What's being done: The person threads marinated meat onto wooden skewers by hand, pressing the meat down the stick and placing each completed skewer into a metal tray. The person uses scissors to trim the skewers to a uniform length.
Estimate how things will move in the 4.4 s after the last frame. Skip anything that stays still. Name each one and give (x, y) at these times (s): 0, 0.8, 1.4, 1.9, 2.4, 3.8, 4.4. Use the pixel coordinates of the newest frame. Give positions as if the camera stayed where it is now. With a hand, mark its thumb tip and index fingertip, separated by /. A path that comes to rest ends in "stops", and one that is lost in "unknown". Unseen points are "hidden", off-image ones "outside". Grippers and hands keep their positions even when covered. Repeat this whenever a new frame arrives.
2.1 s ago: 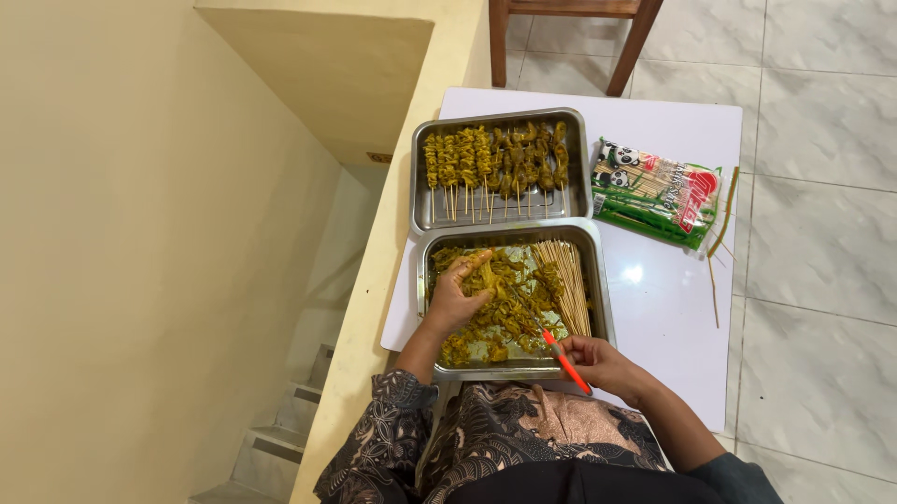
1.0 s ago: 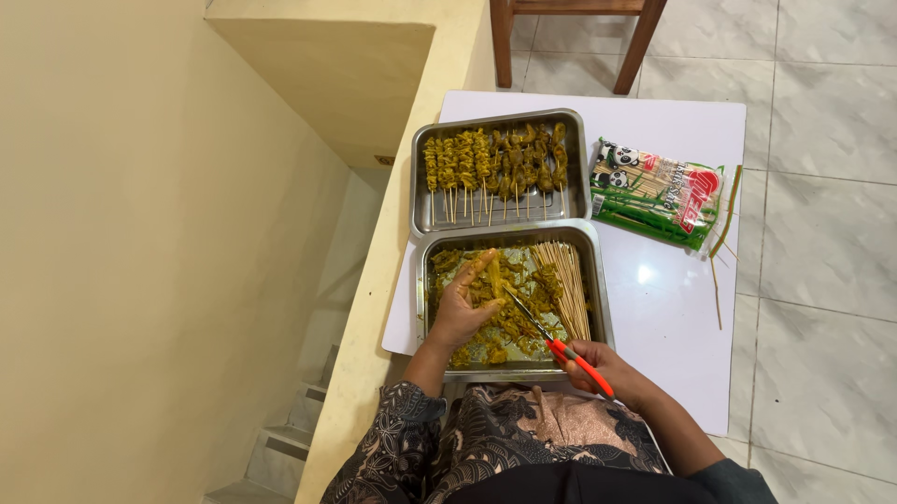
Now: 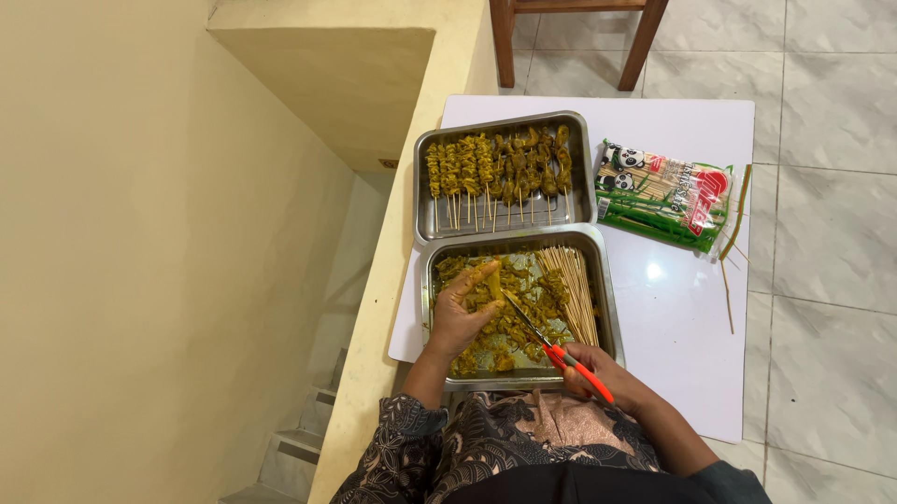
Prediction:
orange-handled scissors: (555, 351) (545, 347) (542, 346) (518, 350) (500, 354) stops
marinated meat piece: (491, 286) (494, 286) (487, 302) (455, 316) (469, 305) (502, 281) (510, 283)
left hand: (502, 305)/(496, 266) (513, 311)/(492, 262) (510, 321)/(483, 271) (468, 324)/(455, 288) (476, 314)/(477, 291) (501, 295)/(510, 276) (509, 286)/(506, 282)
right hand: (561, 371)/(565, 374) (555, 364)/(553, 368) (543, 358)/(547, 367) (528, 364)/(548, 360) (545, 340)/(559, 341) (575, 317)/(571, 303) (580, 312)/(572, 303)

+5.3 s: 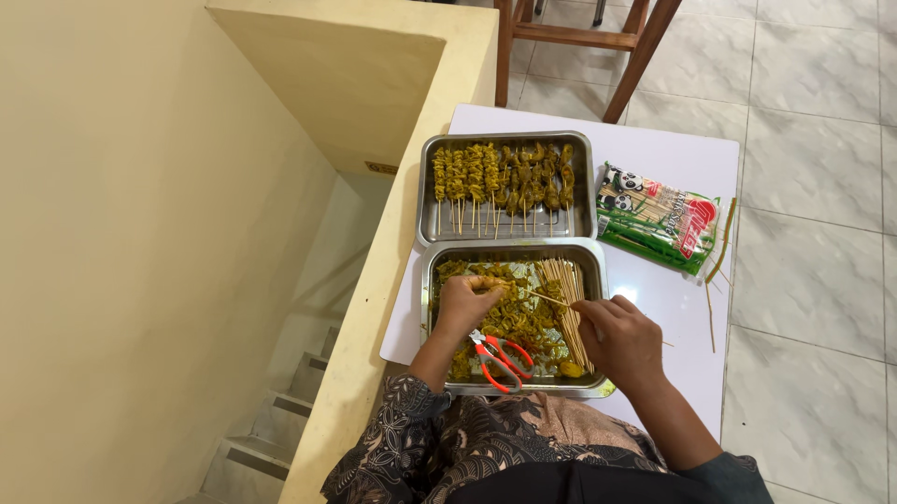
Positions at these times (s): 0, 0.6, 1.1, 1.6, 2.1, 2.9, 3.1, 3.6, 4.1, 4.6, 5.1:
wooden skewer: (579, 309) (577, 307) (596, 290) (597, 284) (590, 276) (588, 269) (588, 267) (579, 270) (572, 270) (578, 270) (582, 274)
marinated meat piece: (500, 286) (509, 282) (519, 260) (529, 259) (529, 265) (535, 255) (535, 256) (524, 260) (531, 261) (539, 266) (546, 273)
left hand: (501, 291)/(496, 286) (510, 286)/(507, 281) (521, 263)/(509, 258) (529, 263)/(525, 254) (531, 263)/(536, 252) (520, 246)/(527, 238) (511, 252)/(517, 232) (513, 260)/(519, 245) (524, 259)/(531, 248) (515, 267)/(531, 241) (512, 260)/(523, 245)
right hand: (583, 314)/(575, 307) (574, 310)/(571, 305) (590, 292)/(587, 286) (588, 289)/(585, 280) (594, 282)/(589, 274) (595, 275)/(590, 267) (597, 274)/(592, 265) (587, 276)/(581, 268) (570, 277)/(564, 271) (581, 276)/(573, 269) (585, 284)/(582, 275)

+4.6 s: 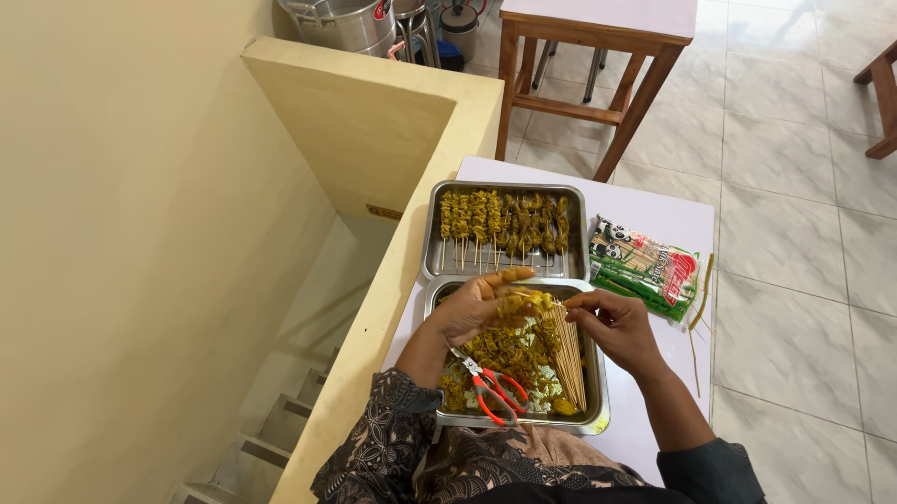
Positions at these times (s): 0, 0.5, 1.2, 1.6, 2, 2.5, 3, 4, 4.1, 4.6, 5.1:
wooden skewer: (572, 307) (576, 310) (576, 308) (572, 312) (561, 307) (563, 307) (591, 334) (571, 349) stops
marinated meat piece: (535, 301) (542, 308) (539, 302) (534, 305) (528, 296) (538, 296) (568, 320) (549, 340) stops
left hand: (514, 300)/(528, 277) (511, 295)/(521, 282) (509, 300)/(510, 287) (507, 301)/(512, 288) (512, 285)/(515, 276) (497, 278)/(505, 277) (476, 323)/(477, 325) (497, 314)/(495, 306) (493, 317)/(492, 306) stops
right hand: (575, 312)/(568, 305) (579, 320)/(576, 311) (584, 317)/(579, 308) (577, 320)/(573, 311) (562, 313)/(558, 304) (566, 316)/(563, 307) (598, 339)/(595, 331) (575, 356)/(575, 346) stops

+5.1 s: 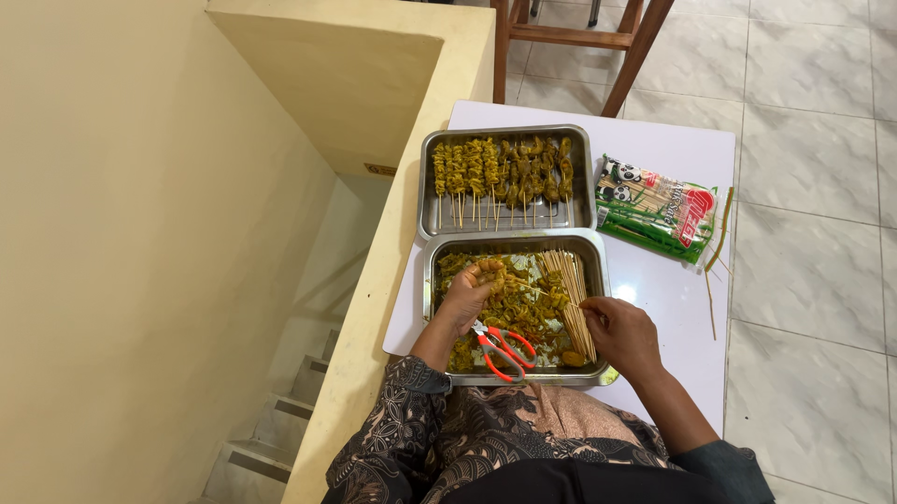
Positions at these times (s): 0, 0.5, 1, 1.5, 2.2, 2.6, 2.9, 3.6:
marinated meat piece: (495, 274) (495, 276) (495, 276) (506, 283) (504, 281) (506, 279) (508, 281) (517, 289)
left hand: (499, 284)/(500, 267) (498, 286)/(498, 269) (503, 286)/(502, 270) (510, 280)/(508, 275) (503, 285)/(504, 271) (506, 286)/(505, 272) (509, 289)/(507, 275) (511, 285)/(518, 278)

